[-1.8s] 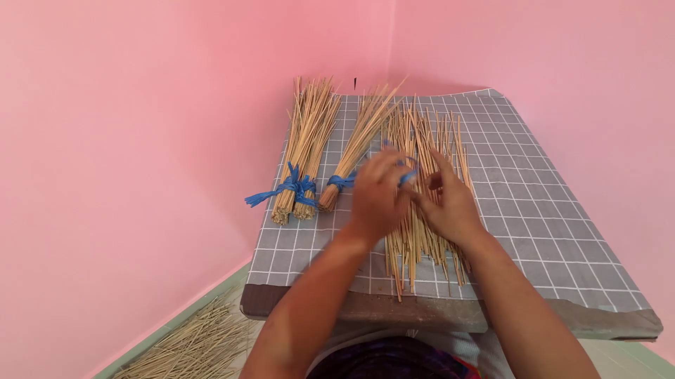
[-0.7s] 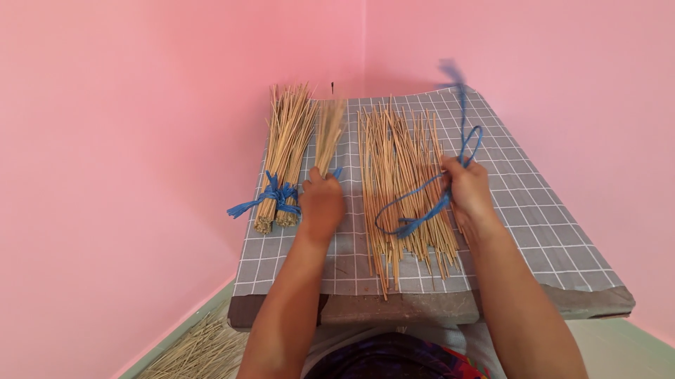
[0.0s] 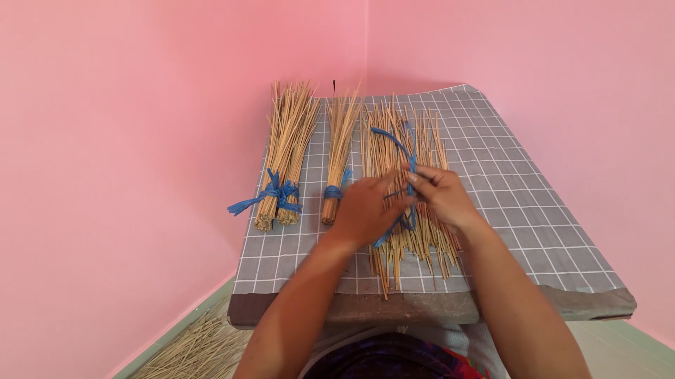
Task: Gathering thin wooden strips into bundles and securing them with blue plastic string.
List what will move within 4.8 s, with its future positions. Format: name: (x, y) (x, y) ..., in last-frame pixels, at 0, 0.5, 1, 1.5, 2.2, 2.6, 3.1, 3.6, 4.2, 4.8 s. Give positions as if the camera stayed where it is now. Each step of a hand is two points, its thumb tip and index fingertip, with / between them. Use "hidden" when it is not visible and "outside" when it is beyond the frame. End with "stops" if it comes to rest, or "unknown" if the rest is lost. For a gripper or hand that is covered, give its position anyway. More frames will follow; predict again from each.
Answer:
tied bundle of wooden strips: (339, 158) (339, 158) (318, 148) (321, 158) stops
blue plastic string: (411, 181) (407, 186) (404, 188) (404, 185) (331, 166) (342, 166) (336, 166) stops
left hand: (412, 197)/(398, 171) (374, 184)/(373, 172) (328, 180)/(327, 174) (379, 176)/(375, 162) (353, 164)/(312, 148) (367, 189)/(340, 168) (392, 197)/(385, 187) (378, 193)/(371, 178) (391, 204)/(375, 189) (395, 208)/(379, 188)
right hand: (413, 176)/(407, 167) (404, 182)/(401, 174) (403, 184)/(399, 178) (403, 183)/(401, 179) (448, 173)/(458, 164) (419, 186)/(443, 177) (405, 192)/(428, 173) (434, 190)/(441, 178) (433, 190)/(435, 188) (419, 189)/(426, 180)

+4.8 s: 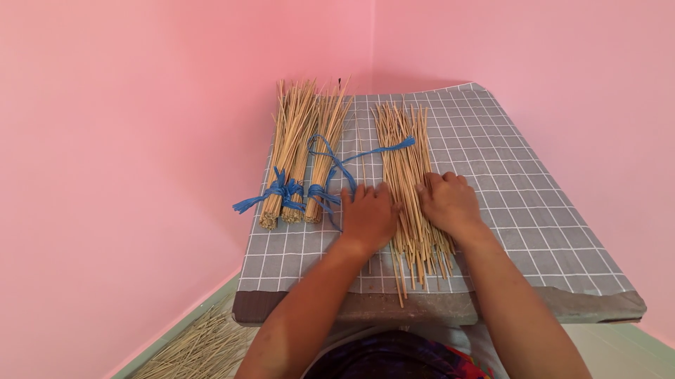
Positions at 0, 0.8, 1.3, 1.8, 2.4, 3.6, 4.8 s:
small handful of wooden strips: hidden hidden hidden (442, 198) (455, 175) (418, 120) (456, 122)
left hand: (397, 207)/(381, 186) (406, 207)/(394, 182) (405, 207)/(398, 184) (407, 195)/(404, 182) (406, 195)/(404, 185) (426, 198)/(430, 187) (402, 182)/(410, 189)
right hand: (422, 188)/(429, 178) (422, 191)/(428, 179) (430, 192)/(434, 168) (429, 191)/(438, 175) (455, 178)/(458, 160) (420, 170)/(421, 157) (407, 173)/(404, 170)

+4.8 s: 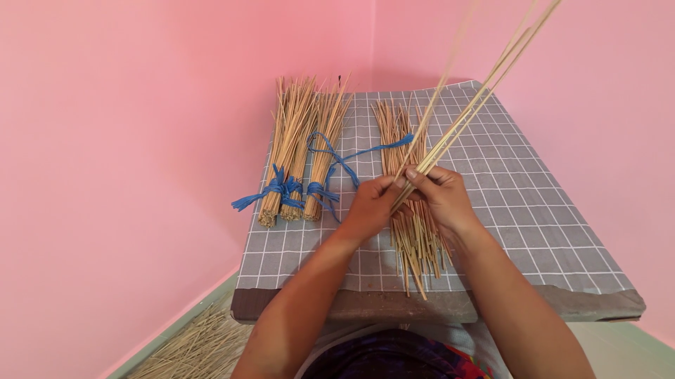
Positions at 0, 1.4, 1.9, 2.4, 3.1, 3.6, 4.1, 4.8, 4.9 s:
small handful of wooden strips: (459, 121) (450, 124) (453, 123) (449, 124) (442, 119) (450, 117) (450, 117) (411, 99) (387, 99)
left hand: (403, 180)/(412, 188) (406, 183)/(407, 183) (401, 178)/(406, 181) (396, 175)/(402, 179) (400, 180)/(406, 186) (408, 188)/(412, 188) (408, 185)/(413, 197) (398, 177)/(401, 193) (379, 175)/(393, 176)
right hand: (408, 172)/(405, 169) (412, 173)/(410, 172) (411, 172)/(410, 170) (412, 171)/(409, 169) (414, 169)/(409, 176) (409, 165)/(401, 183) (406, 164)/(394, 189) (415, 187)/(437, 164) (400, 188)/(430, 166)

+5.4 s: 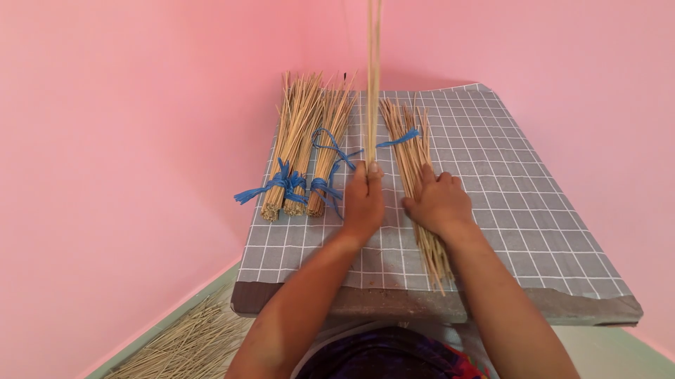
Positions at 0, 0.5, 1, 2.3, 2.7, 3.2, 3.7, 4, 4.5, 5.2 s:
large bunch of loose wooden strips: (419, 187) (425, 186) (427, 170) (464, 110) (456, 102) (441, 99) (424, 103) (443, 108) (425, 114) (418, 116)
small handful of wooden strips: (373, 95) (398, 94) (407, 95) (390, 96) (390, 95) (386, 90) (386, 109) (398, 96) hidden hidden
left hand: (373, 163)/(381, 175) (380, 169)/(390, 186) (383, 169)/(394, 186) (388, 168)/(400, 183) (388, 166)/(405, 161) (383, 167)/(397, 168) (388, 170)/(400, 161) (397, 167)/(403, 150) (398, 166)/(407, 152) (411, 184)/(399, 146)
right hand: (402, 201)/(428, 170) (412, 197)/(434, 168) (425, 189)/(435, 156) (436, 141)/(452, 127) (420, 132)/(442, 114) (397, 167)/(417, 154) (392, 169)/(406, 152) (395, 165)/(406, 152) (412, 166)/(409, 142) (404, 167)/(394, 149)

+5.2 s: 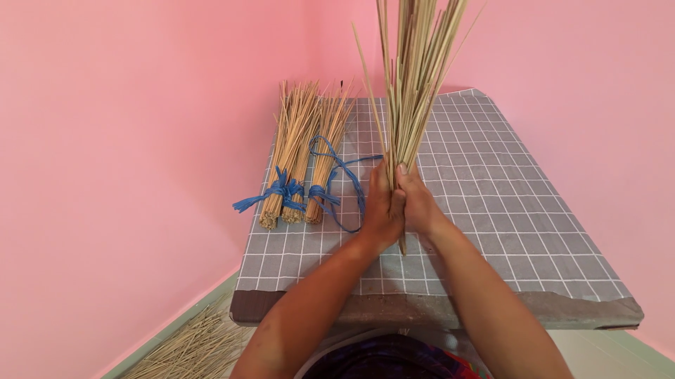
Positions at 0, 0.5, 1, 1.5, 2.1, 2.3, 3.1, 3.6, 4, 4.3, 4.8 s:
large bunch of loose wooden strips: (410, 121) (423, 119) (424, 119) (424, 120) (424, 118) (430, 119) (426, 119) (425, 117) (437, 119) (426, 118) (430, 117)
left hand: (406, 188)/(394, 150) (425, 206)/(406, 150) (418, 201)/(409, 186) (424, 208)/(416, 190) (420, 207)/(407, 189) (420, 205)/(408, 192) (420, 208)/(406, 182) (417, 206)/(407, 193) (426, 214)/(419, 192) (424, 206)/(411, 189) (431, 207)/(413, 182)
right hand: (399, 171)/(389, 153) (404, 191)/(395, 171) (366, 174)/(398, 140) (379, 165)/(399, 150) (382, 170)/(398, 155) (388, 166)/(396, 135) (390, 168)/(398, 147) (376, 163)/(394, 154) (395, 154)/(411, 128) (379, 166)/(407, 136) (387, 165)/(402, 140)

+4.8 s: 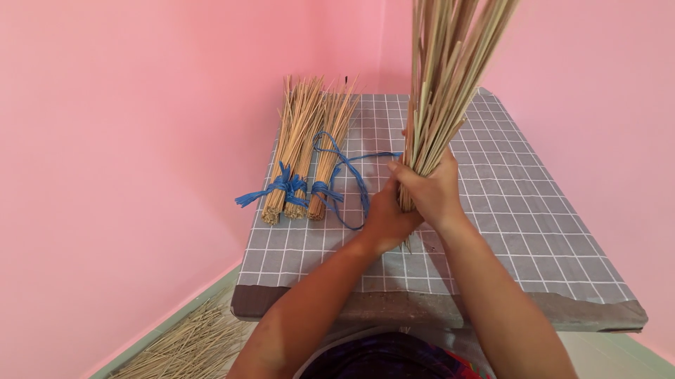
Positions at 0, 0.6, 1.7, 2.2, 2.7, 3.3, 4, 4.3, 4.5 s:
large bunch of loose wooden strips: (435, 118) (434, 118) (446, 123) (445, 125) (445, 127) (440, 127) (443, 118) (434, 121) (421, 122)
left hand: (434, 208)/(416, 182) (428, 201)/(415, 184) (434, 219)/(430, 198) (437, 218)/(433, 189) (441, 220)/(430, 186) (431, 209)/(429, 178) (435, 195)/(422, 166) (444, 197)/(423, 159) (444, 200)/(423, 164)
right hand: (390, 165)/(406, 140) (385, 162)/(403, 146) (399, 161)/(407, 136) (397, 167)/(413, 131) (399, 172)/(420, 125) (411, 154)/(450, 98) (404, 131)/(431, 110) (387, 143)/(430, 99) (378, 166)/(439, 79)

